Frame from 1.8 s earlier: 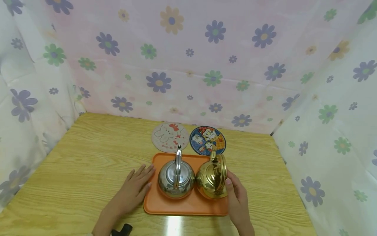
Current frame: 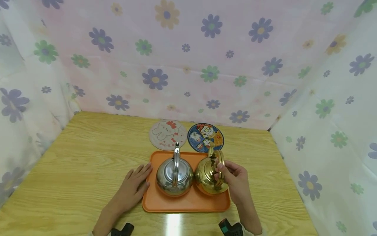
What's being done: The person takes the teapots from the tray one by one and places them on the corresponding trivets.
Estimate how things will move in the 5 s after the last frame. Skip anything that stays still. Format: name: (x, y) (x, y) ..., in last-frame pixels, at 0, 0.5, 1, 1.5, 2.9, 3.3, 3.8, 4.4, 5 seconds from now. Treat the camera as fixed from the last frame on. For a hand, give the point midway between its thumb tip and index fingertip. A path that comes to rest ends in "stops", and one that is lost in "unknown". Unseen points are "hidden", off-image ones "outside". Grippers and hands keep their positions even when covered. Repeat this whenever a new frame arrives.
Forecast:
gold teapot: (211, 176) (211, 174) (210, 170) (209, 166) (209, 162) (208, 162) (208, 159) (209, 157) (209, 155)
right hand: (213, 163) (212, 161) (212, 157) (211, 153) (212, 148) (212, 148) (211, 146) (212, 142) (212, 140)

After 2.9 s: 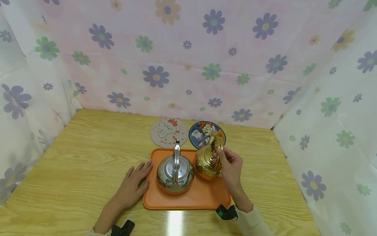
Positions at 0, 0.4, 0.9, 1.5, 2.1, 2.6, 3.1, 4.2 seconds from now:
gold teapot: (210, 161) (209, 161) (209, 158) (210, 155) (210, 154) (209, 152) (209, 150) (207, 146)
right hand: (213, 147) (213, 146) (212, 145) (213, 141) (213, 138) (212, 137) (212, 135) (211, 130)

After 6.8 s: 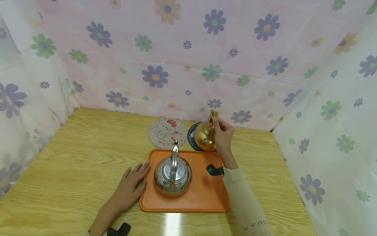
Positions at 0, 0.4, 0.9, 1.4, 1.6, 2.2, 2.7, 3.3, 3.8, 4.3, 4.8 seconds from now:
right hand: (208, 118) (208, 118) (208, 118) (208, 118) (209, 118) (211, 130) (202, 143) (181, 161) (170, 162) (167, 163) (163, 164)

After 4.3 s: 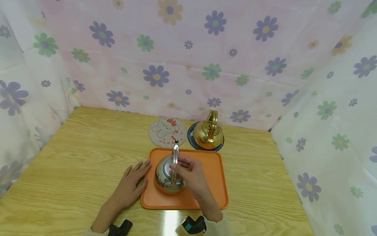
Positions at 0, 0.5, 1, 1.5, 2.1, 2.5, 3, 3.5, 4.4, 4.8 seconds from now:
silver teapot: (173, 173) (172, 173) (174, 167) (175, 163) (175, 159) (174, 156) (175, 153) (176, 150) (175, 144) (174, 142)
right hand: (168, 161) (164, 162) (169, 154) (173, 150) (172, 146) (173, 143) (174, 140) (175, 136) (174, 129) (173, 127)

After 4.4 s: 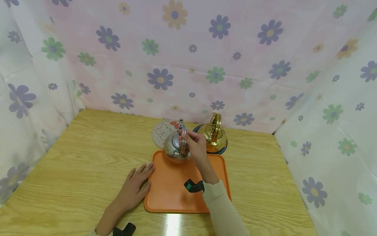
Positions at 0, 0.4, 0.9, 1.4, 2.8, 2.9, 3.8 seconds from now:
silver teapot: (178, 147) (178, 144) (177, 143) (176, 140) (173, 135) stops
right hand: (178, 131) (177, 129) (175, 126) (174, 124) (171, 117) stops

